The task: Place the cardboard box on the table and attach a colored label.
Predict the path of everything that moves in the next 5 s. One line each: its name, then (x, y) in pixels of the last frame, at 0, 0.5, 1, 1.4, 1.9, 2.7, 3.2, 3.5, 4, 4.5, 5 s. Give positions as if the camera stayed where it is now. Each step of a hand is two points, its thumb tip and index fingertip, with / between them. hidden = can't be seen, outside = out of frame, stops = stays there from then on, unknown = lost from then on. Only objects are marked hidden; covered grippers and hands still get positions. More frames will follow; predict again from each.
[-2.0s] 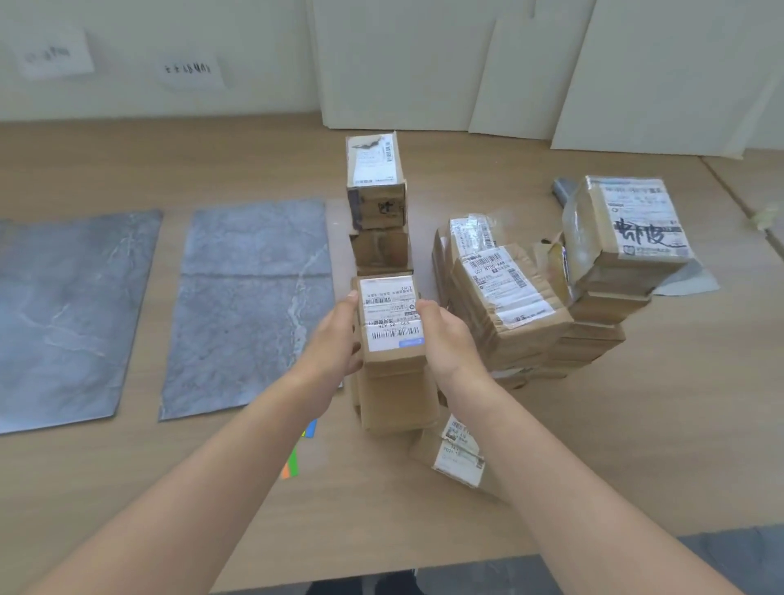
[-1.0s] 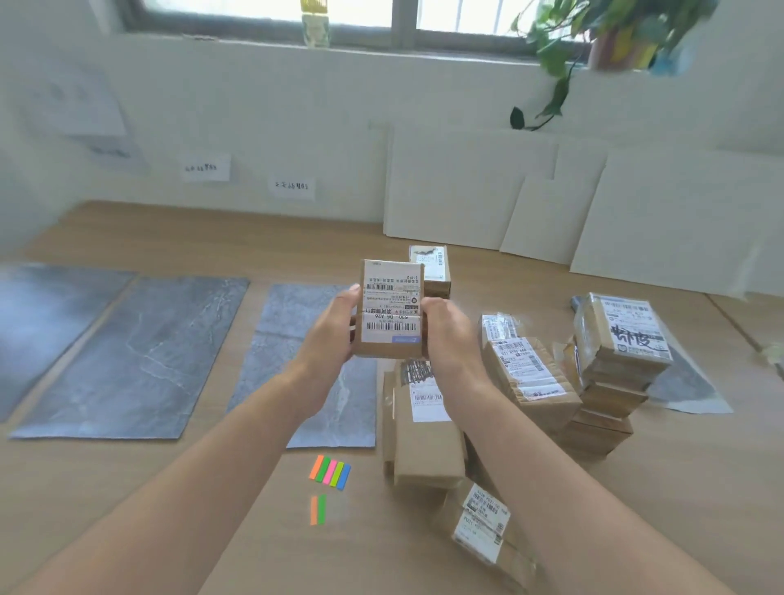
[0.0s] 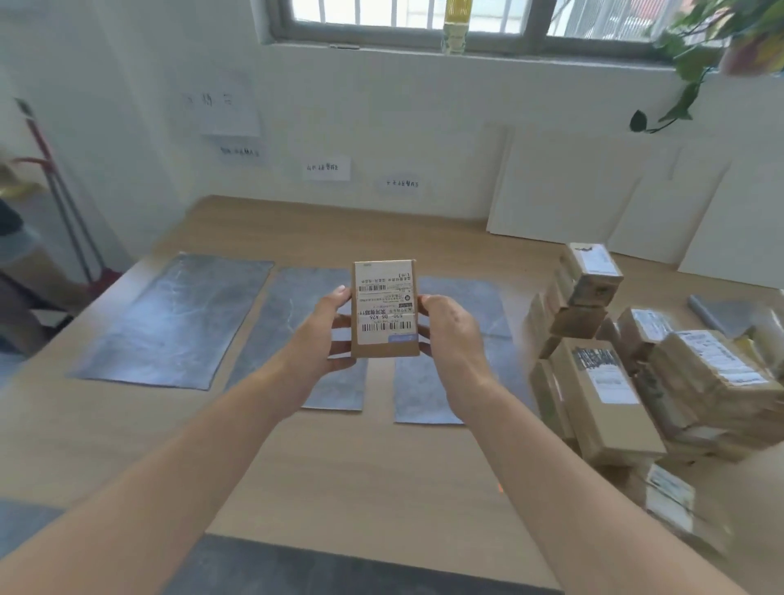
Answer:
small cardboard box with white and blue shipping label: (385, 308) (323, 349) (300, 393) (306, 439) (313, 443) (320, 445) stops
left hand: (343, 286)/(367, 291) (264, 337)/(298, 353) (244, 377)/(278, 394) (254, 424)/(285, 440) (266, 430)/(294, 444) (352, 376)/(368, 389) (465, 407)/(473, 422) (484, 422)/(487, 438) (475, 423)/(481, 440) (481, 460)/(487, 465) (481, 473)/(489, 473)
right hand: (427, 302)/(403, 308) (360, 340)/(335, 348) (326, 393)/(302, 400) (325, 438)/(307, 448) (328, 446)/(316, 446) (412, 419)/(407, 416) (519, 457)/(508, 445) (500, 478)/(500, 468) (500, 487)/(502, 478) (506, 479)/(506, 487) (503, 478)/(500, 472)

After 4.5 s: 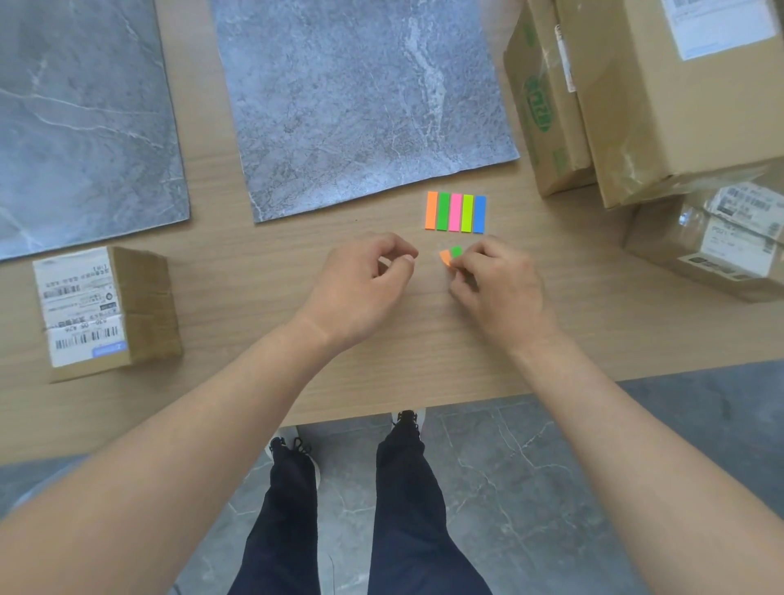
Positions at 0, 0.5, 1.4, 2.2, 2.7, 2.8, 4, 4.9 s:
orange sticky label: (446, 259) (449, 254) (451, 250) (460, 261) (445, 259) (445, 259) hidden (81, 439)
left hand: (406, 255)/(419, 260) (411, 275)/(427, 269) (419, 267)/(453, 258) (464, 258)/(454, 271) (431, 260)/(431, 271) (432, 260)/(432, 270) (392, 265)/(404, 287) (89, 440)/(87, 450)
right hand: (458, 268)/(461, 275) (455, 263)/(451, 255) (456, 271)/(458, 251) (463, 252)/(474, 232) (497, 245)/(481, 237) (498, 247)/(477, 236) (421, 272)/(425, 274) (142, 418)/(139, 404)

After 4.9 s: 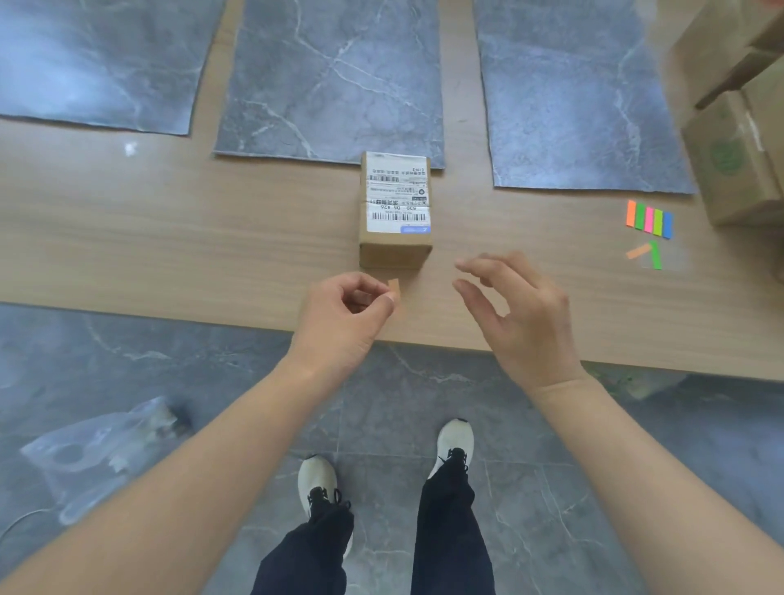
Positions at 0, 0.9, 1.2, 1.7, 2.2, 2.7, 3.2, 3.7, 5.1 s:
small cardboard box with white and blue shipping label: (397, 206) (397, 206) (397, 206) (397, 206) (399, 207) (324, 108) outside outside outside
orange sticky label: (393, 290) (372, 266) (371, 258) (371, 258) (377, 255) (279, 170) outside outside outside
left hand: (393, 294)/(390, 303) (373, 257)/(372, 257) (372, 256)/(368, 261) (363, 259)/(353, 217) (334, 186)/(377, 197) (208, 46)/(282, 82) outside outside outside
right hand: (466, 279)/(467, 266) (387, 246)/(385, 231) (385, 244)/(385, 236) (388, 244)/(385, 234) (441, 223)/(405, 232) (378, 119)/(326, 131) outside outside outside

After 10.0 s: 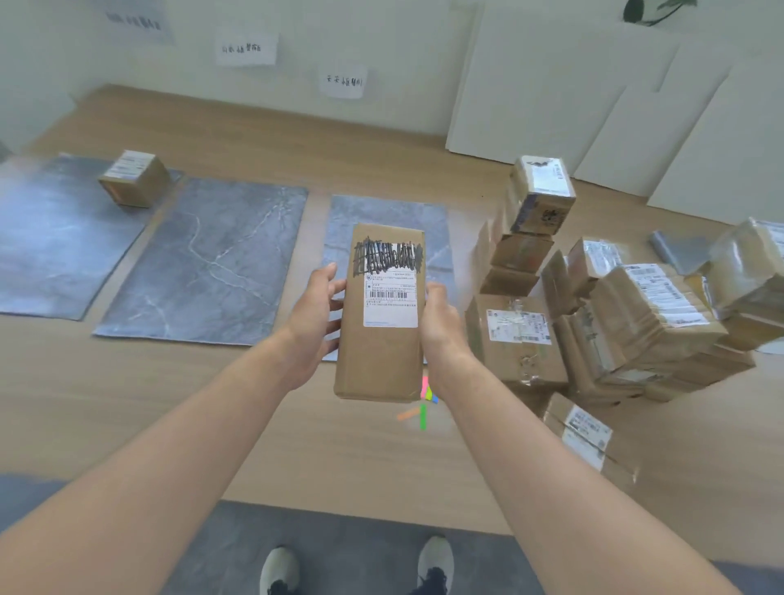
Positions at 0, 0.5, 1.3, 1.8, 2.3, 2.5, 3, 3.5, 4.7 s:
long cardboard box with black scribbled label: (383, 312) (278, 345) (252, 382) stops
orange sticky label: (408, 415) (408, 415) (408, 415) (408, 415) (408, 415) (408, 415) (399, 419) hidden (413, 395)
left hand: (333, 267)/(364, 282) (214, 304)/(252, 316) (189, 358)/(222, 361) (227, 334)/(254, 333) (348, 372)/(366, 380) (377, 384)/(391, 389) (382, 378)/(400, 391) (388, 375)/(405, 393) (415, 396)/(413, 405)
right hand: (432, 289)/(401, 309) (319, 329)/(293, 348) (284, 380)/(261, 395) (309, 378)/(296, 380) (406, 418)/(395, 410) (424, 421)/(417, 414) (396, 414)/(413, 412) (414, 413)/(416, 416) (432, 405)/(433, 405)

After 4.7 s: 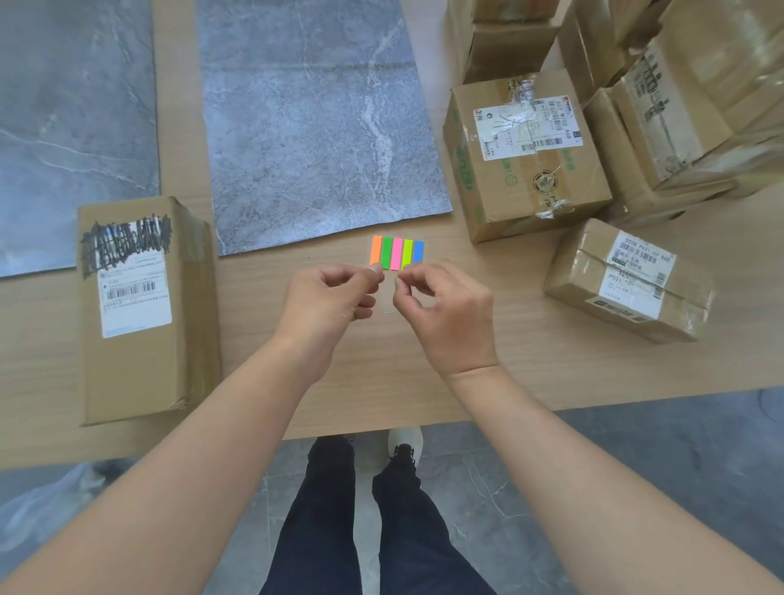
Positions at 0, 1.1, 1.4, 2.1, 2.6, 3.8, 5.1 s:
long cardboard box with black scribbled label: (137, 307) (137, 307) (137, 307) (137, 307) (137, 307) outside outside
orange sticky label: (376, 270) (74, 476) (106, 444) (110, 436) (112, 430) outside outside
left hand: (379, 271)/(380, 284) (64, 465)/(64, 474) (99, 439)/(98, 442) (111, 426)/(102, 432) (93, 421)/(103, 412) outside outside
right hand: (408, 278)/(408, 277) (171, 431)/(145, 402) (150, 428)/(118, 391) (183, 421)/(133, 397) (182, 423)/(134, 396) outside outside

